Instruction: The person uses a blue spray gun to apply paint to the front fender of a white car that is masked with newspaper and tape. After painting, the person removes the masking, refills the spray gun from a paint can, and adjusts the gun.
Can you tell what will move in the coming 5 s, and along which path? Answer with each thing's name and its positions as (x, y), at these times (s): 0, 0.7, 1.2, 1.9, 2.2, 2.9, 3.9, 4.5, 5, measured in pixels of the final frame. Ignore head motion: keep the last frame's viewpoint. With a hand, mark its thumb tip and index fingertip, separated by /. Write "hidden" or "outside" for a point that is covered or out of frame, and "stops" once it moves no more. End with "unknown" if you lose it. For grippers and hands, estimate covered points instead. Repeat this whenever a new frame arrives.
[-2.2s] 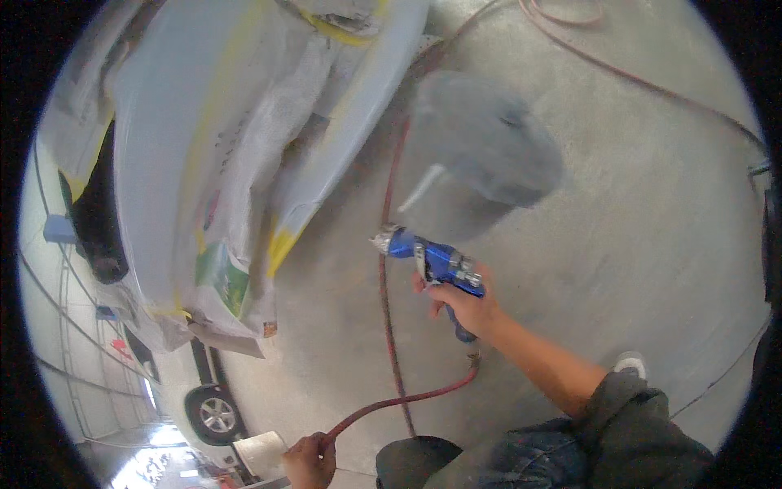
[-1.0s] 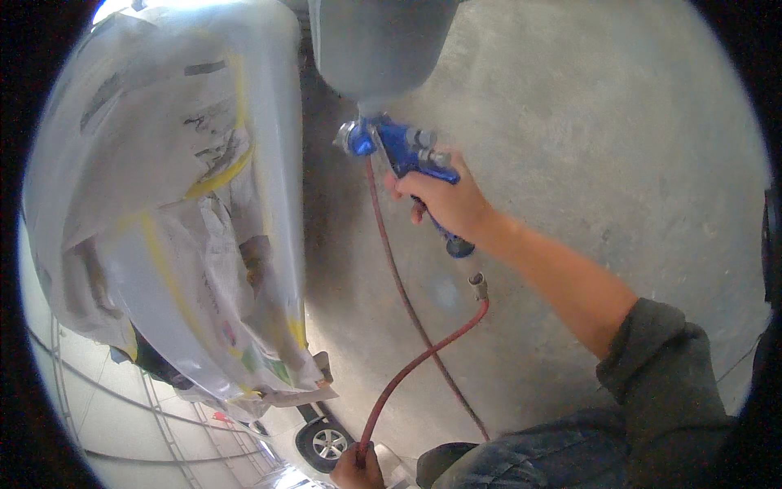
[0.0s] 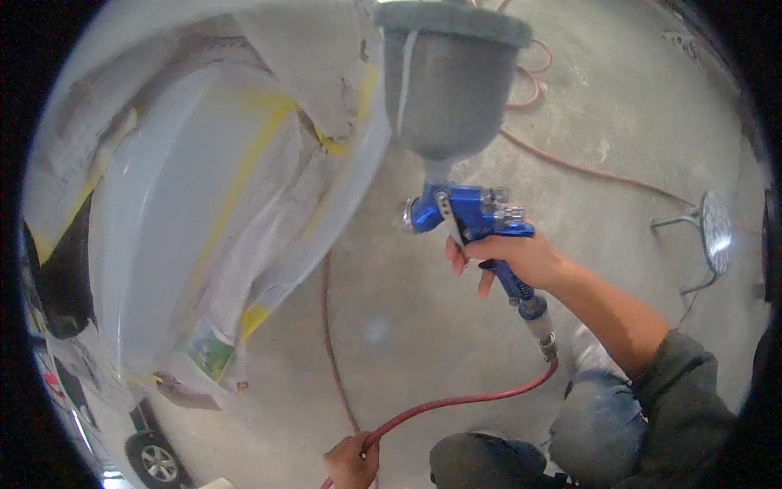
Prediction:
blue spray gun with grey cup: (457, 204) (425, 104) (398, 80) (384, 162) (376, 202) (383, 161) (385, 141) (386, 86) (375, 68)
red air hose: (446, 402) (469, 308) (431, 279) (378, 331) (372, 351) (379, 321) (398, 293) (407, 253) (399, 243)
left hand: (376, 437)/(370, 435) (416, 379)/(411, 376) (382, 357)/(376, 353) (339, 391)/(330, 387) (329, 394)/(320, 392) (343, 363)/(332, 368) (364, 336)/(354, 332) (382, 313)/(371, 308) (373, 310)/(364, 310)
right hand: (467, 249)/(457, 246) (441, 132)/(451, 137) (405, 103)/(413, 110) (387, 187)/(389, 186) (381, 225)/(381, 222) (391, 183)/(393, 188) (397, 163)/(403, 166) (397, 109)/(395, 112) (384, 90)/(388, 93)

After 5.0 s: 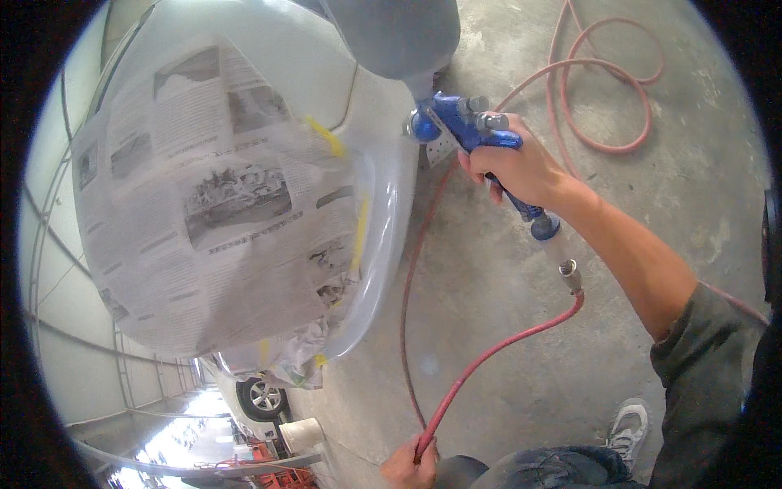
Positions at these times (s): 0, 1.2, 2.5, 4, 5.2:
blue spray gun with grey cup: (450, 114) (495, 148) (455, 121) (486, 221) (373, 198)
red air hose: (489, 353) (479, 376) (458, 312) (496, 386) (466, 395)
left hand: (435, 437)/(427, 434) (413, 418)/(406, 414) (418, 389)/(404, 384) (436, 428)/(426, 421) (439, 442)/(426, 438)
right hand: (471, 159)/(480, 163) (504, 208)/(487, 170) (466, 148)/(464, 146) (505, 247)/(486, 240) (397, 242)/(400, 231)

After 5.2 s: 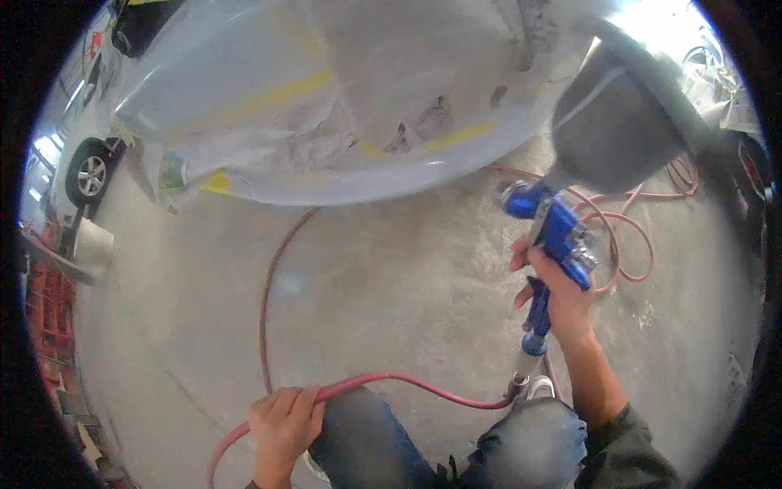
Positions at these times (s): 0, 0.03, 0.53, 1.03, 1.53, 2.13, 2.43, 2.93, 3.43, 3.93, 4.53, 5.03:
blue spray gun with grey cup: (556, 214) (561, 214) (518, 281) (419, 306) hidden (39, 218) hidden (50, 128) (73, 155) (91, 131) (88, 124) (69, 108)
red air hose: (385, 375) (384, 372) (329, 403) outside hidden (83, 406) (55, 339) (58, 230) (99, 198) (128, 158) (129, 154) (103, 185)
left hand: (315, 403)/(313, 393) (314, 401)/(312, 391) (303, 416)/(301, 407) outside unknown
right hand: (536, 247)/(529, 239) (540, 246)/(534, 238) (482, 343)/(474, 291) (388, 416)/(393, 360) unknown

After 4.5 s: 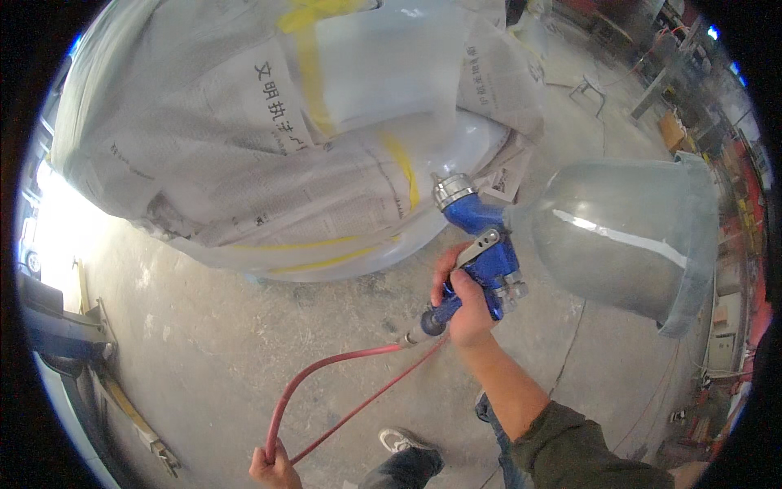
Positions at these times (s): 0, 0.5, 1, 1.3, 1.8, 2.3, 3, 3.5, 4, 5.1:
blue spray gun with grey cup: (491, 237) (545, 199) (552, 153) (589, 134) (574, 81) (587, 83) (575, 137) (592, 106) outside outside
red air hose: (320, 363) (377, 422) (382, 431) (395, 430) (424, 436) (414, 473) (382, 469) (358, 464) (358, 487) (463, 488)
left hand: (273, 439)/(278, 464) (293, 468)/outside (291, 480)/outside (296, 482)/outside outside outside unknown
right hand: (451, 274)/(446, 261) (526, 264)/(507, 256) (546, 223)/(518, 226) (593, 197)/(556, 179) (597, 147)/(565, 153) (620, 148)/(573, 133) (585, 185)/(554, 188) (599, 153)/(573, 155) (608, 1)/(556, 7) outside

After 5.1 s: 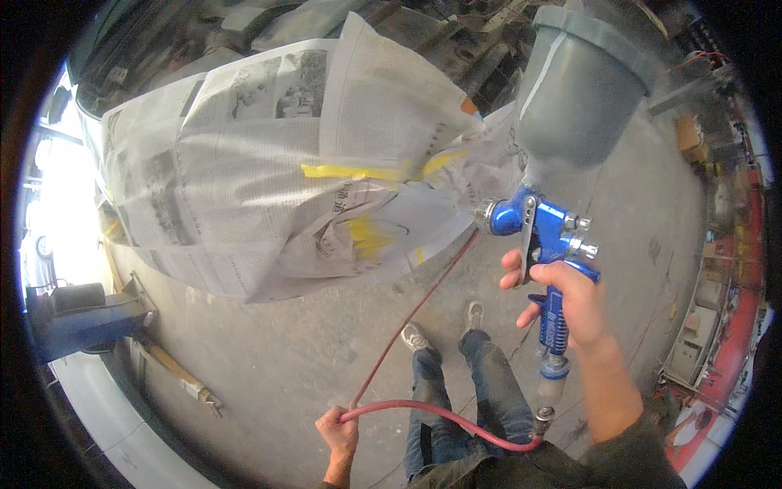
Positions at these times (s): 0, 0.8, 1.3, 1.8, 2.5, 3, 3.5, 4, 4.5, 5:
blue spray gun with grey cup: (538, 216) (521, 164) (539, 190) (537, 212) (479, 105) (477, 106) (544, 157) (573, 295) (530, 242) (548, 312)
red air hose: (428, 407) (498, 394) (510, 396) (497, 395) (554, 348) (571, 334) (544, 366) (455, 399) (420, 390) (425, 400)
left hand: (355, 405)/(347, 420) (428, 416)/(426, 435) (445, 415)/(441, 433) (437, 414)/(431, 430) (482, 389)/(475, 409) (500, 380)/(490, 401) (474, 399)/(466, 416) (400, 400)/(389, 412) (347, 404)/(339, 422) (363, 399)/(355, 411)
right hand: (537, 267)/(516, 250) (537, 196)/(537, 211) (556, 220)/(537, 218) (555, 238)/(534, 231) (517, 132)/(495, 143) (513, 130)/(497, 141) (576, 192)/(544, 188) (564, 319)/(551, 307) (523, 277)/(507, 282) (538, 335)/(526, 316)

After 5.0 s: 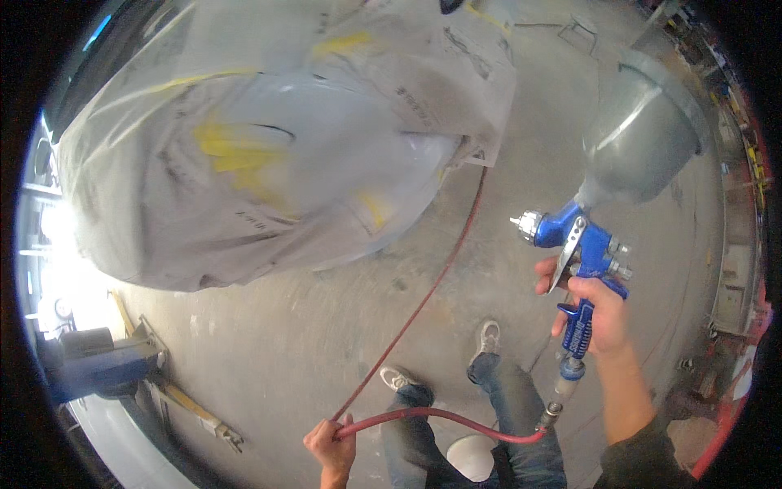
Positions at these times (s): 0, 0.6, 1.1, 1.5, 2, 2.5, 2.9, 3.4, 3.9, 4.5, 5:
blue spray gun with grey cup: (582, 235) (549, 204) (524, 175) (511, 197) (547, 168) (537, 185) (504, 219) (468, 247) (457, 243) (457, 245) (471, 246)
red air hose: (434, 412) (475, 330) (466, 316) (471, 321) (464, 308) (458, 313) (445, 316) (403, 312) stops
left hand: (349, 417)/(338, 434) (416, 358)/(407, 374) (410, 355)/(403, 366) (415, 350)/(408, 362) (408, 341)/(401, 352) (401, 337)/(393, 352) (388, 335)/(379, 348) (367, 332)/(362, 345) (365, 339)/(362, 352) stops
right hand: (576, 277)/(549, 253) (545, 246)/(534, 232) (524, 213)/(519, 215) (516, 228)/(515, 231) (544, 199)/(530, 190) (535, 215)/(523, 206) (508, 251)/(489, 234) (457, 269)/(451, 255) (447, 264)/(444, 261) (448, 269)/(444, 268) (462, 271)/(451, 261)

